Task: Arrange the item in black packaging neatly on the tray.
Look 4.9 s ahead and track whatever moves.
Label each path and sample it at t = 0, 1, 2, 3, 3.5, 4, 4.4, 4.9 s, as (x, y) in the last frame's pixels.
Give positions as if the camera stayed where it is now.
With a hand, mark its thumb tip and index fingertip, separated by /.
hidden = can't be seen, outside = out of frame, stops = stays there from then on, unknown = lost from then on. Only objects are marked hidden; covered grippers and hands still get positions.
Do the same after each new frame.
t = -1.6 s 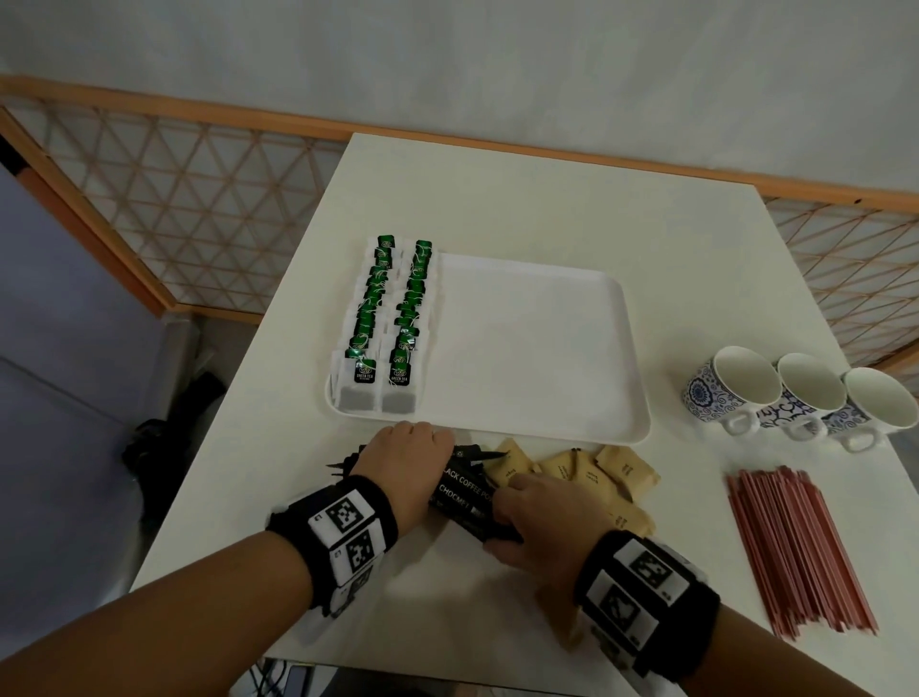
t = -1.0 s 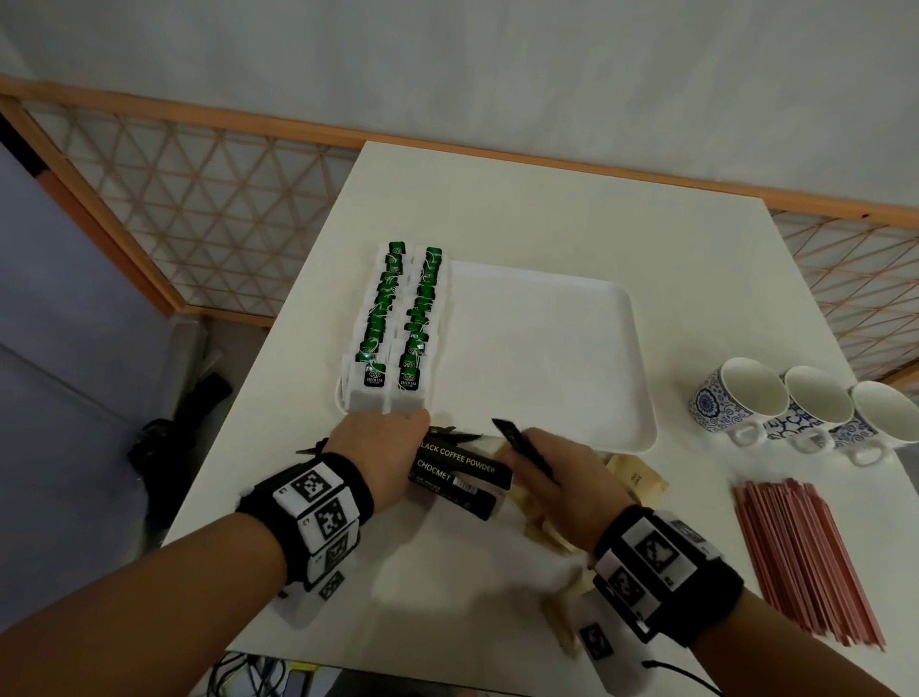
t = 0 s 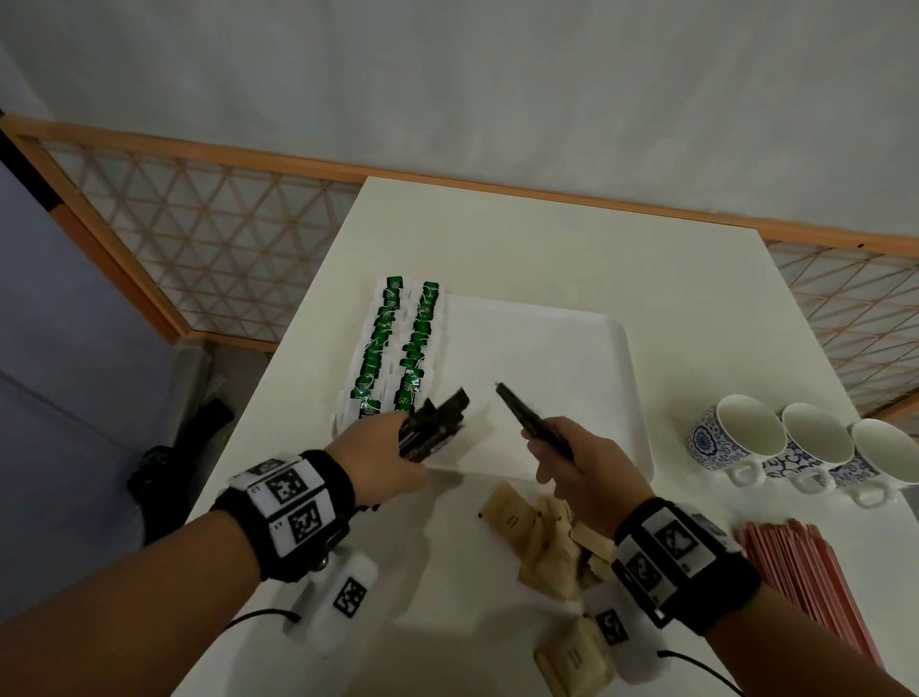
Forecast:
bundle of black coffee sachets: (419, 434) (422, 368) (417, 316) (427, 317) (415, 324) (418, 325) (418, 324) (428, 322)
black coffee sachet: (534, 421) (474, 361) (489, 304) (479, 282) stops
black coffee sachet: hidden hidden hidden (452, 308) (486, 316) (484, 325) (482, 325) (479, 311)
left hand: (431, 472)/(417, 454) (451, 354)/(452, 354) (437, 306)/(436, 302) (454, 301)/(454, 299) (429, 297)/(437, 306) (433, 302)/(441, 309) (440, 307)/(445, 312) (467, 309)/(464, 312)
right hand: (530, 438)/(525, 440) (491, 384)/(486, 386) (519, 315)/(521, 314) (462, 332)/(466, 333) (524, 323)/(507, 318) (516, 321)/(519, 314) (514, 320)/(524, 314) (441, 334)/(456, 334)

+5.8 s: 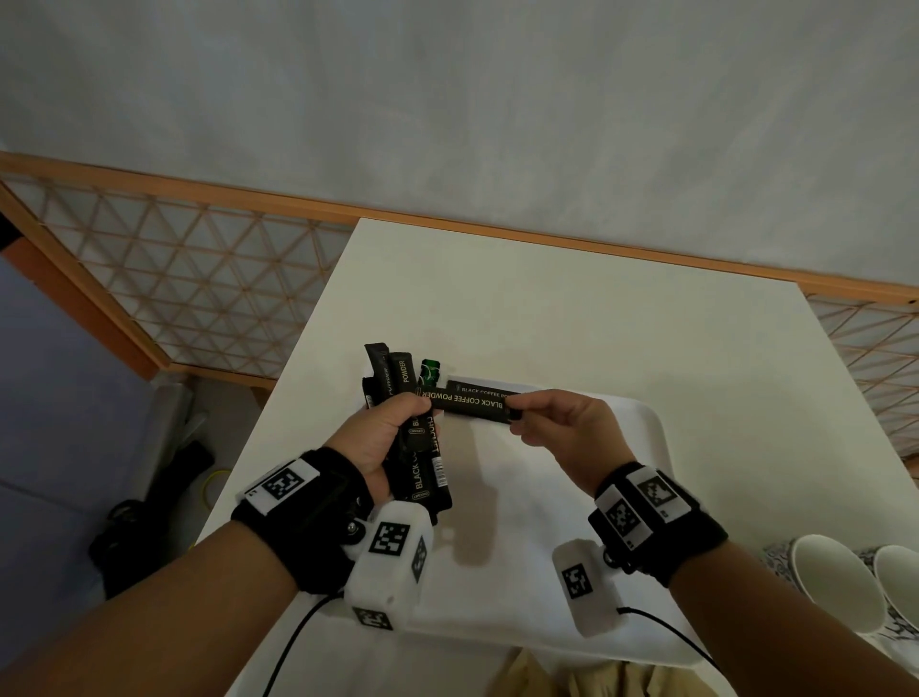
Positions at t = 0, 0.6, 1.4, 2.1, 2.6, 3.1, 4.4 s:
black coffee sachet: (471, 404) (485, 405) (497, 472) (489, 431) (487, 430) (487, 424) hidden
left hand: (433, 404)/(442, 414) (453, 414)/(458, 414) (459, 431)/(450, 421) (426, 415)/(421, 407) (436, 417)/(428, 409) (441, 416)/(435, 412) (436, 428)/(432, 418)
right hand: (523, 419)/(508, 404) (495, 414)/(492, 416) (480, 460)/(477, 416) (534, 428)/(523, 424) (513, 439)/(504, 426) (512, 431)/(504, 415) (510, 433)/(498, 411)

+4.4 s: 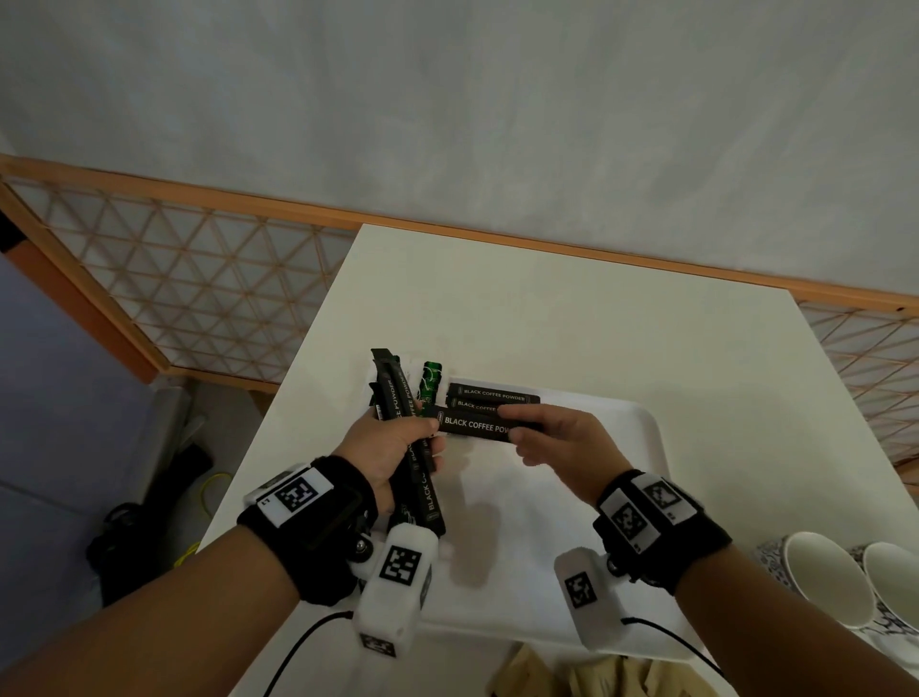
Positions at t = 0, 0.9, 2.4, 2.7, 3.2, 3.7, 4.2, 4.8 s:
bundle of black coffee sachets: (408, 443) (413, 449) (424, 458) (408, 457) stops
black coffee sachet: (485, 424) (492, 451) (489, 443) stops
black coffee sachet: hidden hidden (494, 418) (490, 453) (496, 467) (490, 457) stops
black coffee sachet: hidden hidden hidden hidden hidden hidden (438, 504) (477, 491)
left hand: (439, 427)/(435, 417) (447, 411)/(444, 427) (465, 461)/(464, 442) (446, 445)/(443, 430) (446, 445)/(440, 430) (429, 435)/(437, 430) (441, 446)/(443, 426) (445, 444)/(435, 419)
right hand: (511, 432)/(499, 410) (537, 442)/(541, 427) (500, 400)/(501, 401) (527, 454)/(517, 446) (531, 463)/(533, 454) (506, 469)/(498, 456) (498, 439)/(493, 442) (469, 471)/(469, 470)

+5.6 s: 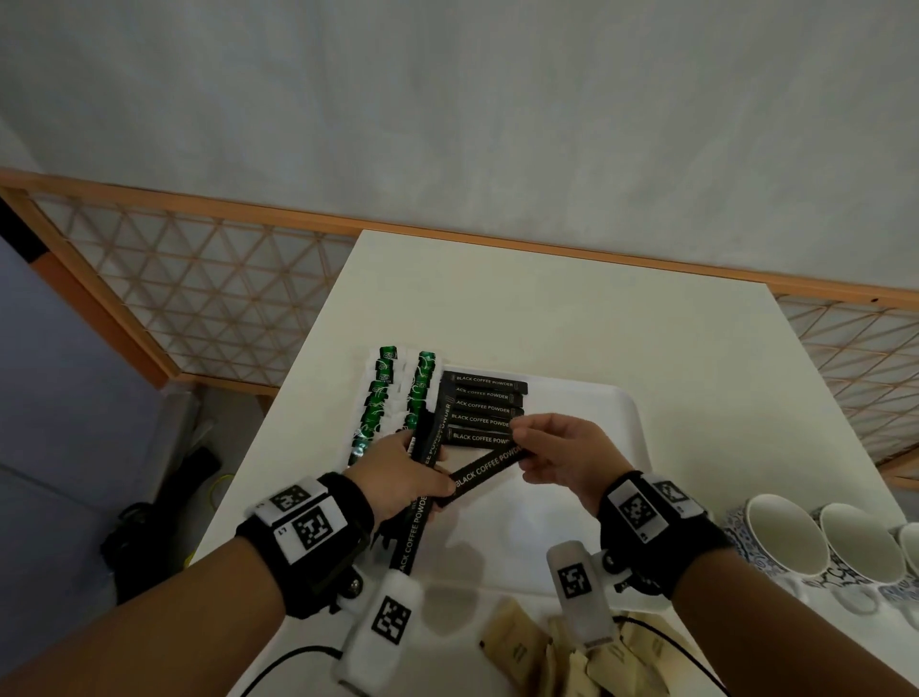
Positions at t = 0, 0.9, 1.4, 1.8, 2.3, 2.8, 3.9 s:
bundle of black coffee sachets: (421, 471) (391, 476) (379, 465) (384, 454) (390, 454) (405, 470) (378, 460)
black coffee sachet: (484, 469) (476, 454) (470, 450) (458, 455) stops
black coffee sachet: hidden (405, 514) (397, 500) (408, 486) (449, 470) (476, 462) (469, 480)
left hand: (453, 487)/(445, 462) (414, 450)/(409, 434) (400, 442)/(396, 425) (406, 429)/(401, 413) (434, 445)/(420, 426) (451, 488)/(440, 460) (407, 452)/(408, 451)
right hand: (514, 433)/(509, 427) (509, 465)/(505, 451) (500, 460)/(486, 449) (450, 448)/(452, 458) (456, 475)/(452, 470) (488, 448)/(488, 436) (516, 491)/(526, 484)

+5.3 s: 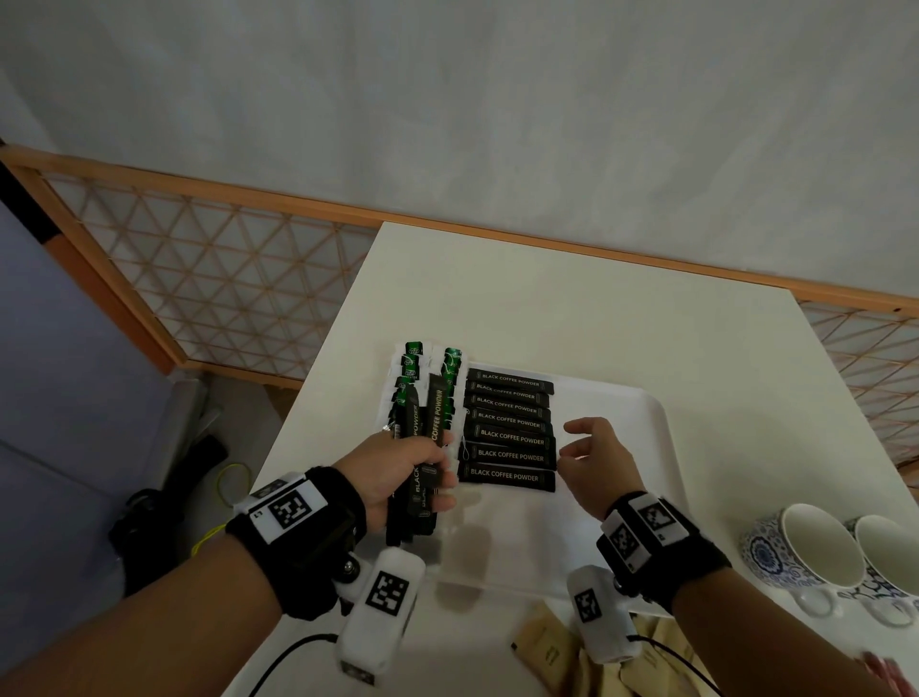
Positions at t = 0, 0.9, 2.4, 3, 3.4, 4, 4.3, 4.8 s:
bundle of black coffee sachets: (416, 460) (404, 487) (450, 493) (431, 505) (414, 516) (424, 514) (421, 513) (423, 503)
black coffee sachet: hidden hidden (513, 481) (524, 472) (532, 527) (512, 521) (504, 517) hidden
left hand: (447, 452)/(459, 443) (441, 466)/(445, 463) (473, 475)/(487, 466) (476, 495)/(463, 476) (461, 500)/(453, 506) (451, 495)/(460, 485) (445, 501)/(446, 504) (462, 493)/(470, 487)
right hand: (563, 456)/(564, 430) (568, 496)/(557, 484) (510, 466)/(500, 465) (555, 449)/(548, 455) (585, 536)/(571, 528) (556, 534)/(557, 523) (542, 527)/(544, 513) (501, 492)/(503, 497)

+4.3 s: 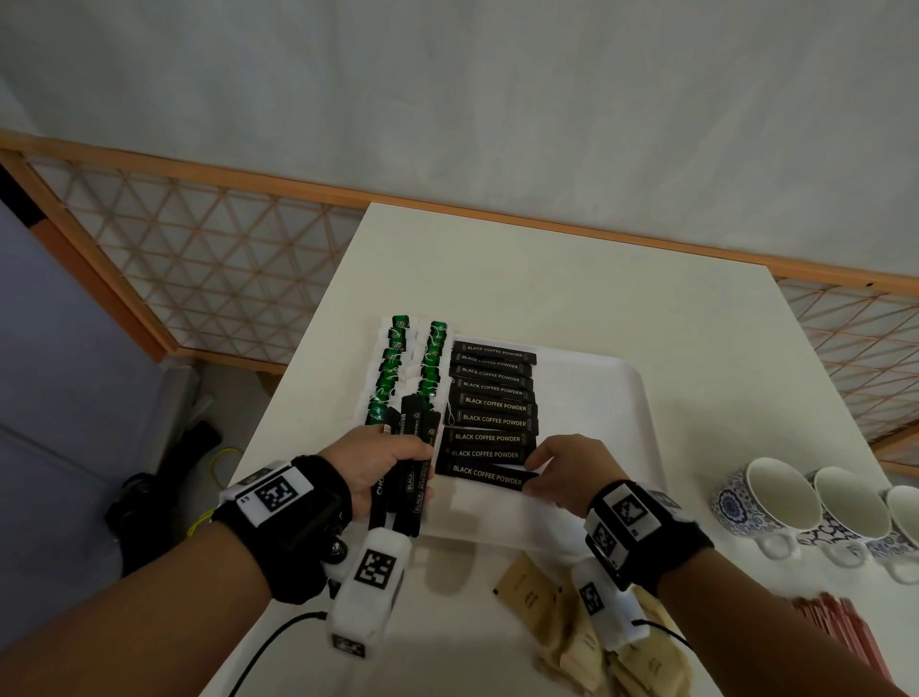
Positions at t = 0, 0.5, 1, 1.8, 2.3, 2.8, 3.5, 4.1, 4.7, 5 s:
bundle of black coffee sachets: (406, 470) (409, 461) (415, 483) (415, 484) (390, 489) (420, 505) (440, 500) (448, 473) (445, 477) (463, 497)
black coffee sachet: hidden (461, 460) (452, 479) (482, 466) (508, 493) (500, 509) (499, 496) stops
left hand: (429, 459)/(431, 461) (446, 450)/(453, 445) (458, 461)/(462, 467) (468, 453)/(467, 458) (431, 445)/(431, 460) (455, 485)/(466, 477) (470, 477)/(480, 469) (474, 444)/(486, 431) (477, 429)/(482, 439) (496, 455)/(513, 462)
right hand: (523, 486)/(525, 472) (482, 449)/(485, 455) (472, 473)/(470, 467) (489, 478)/(490, 494) (548, 487)/(534, 487) (526, 499)/(545, 491) (528, 482)/(537, 473) (541, 451)/(546, 413) (560, 447)/(552, 406) (516, 453)/(512, 427)

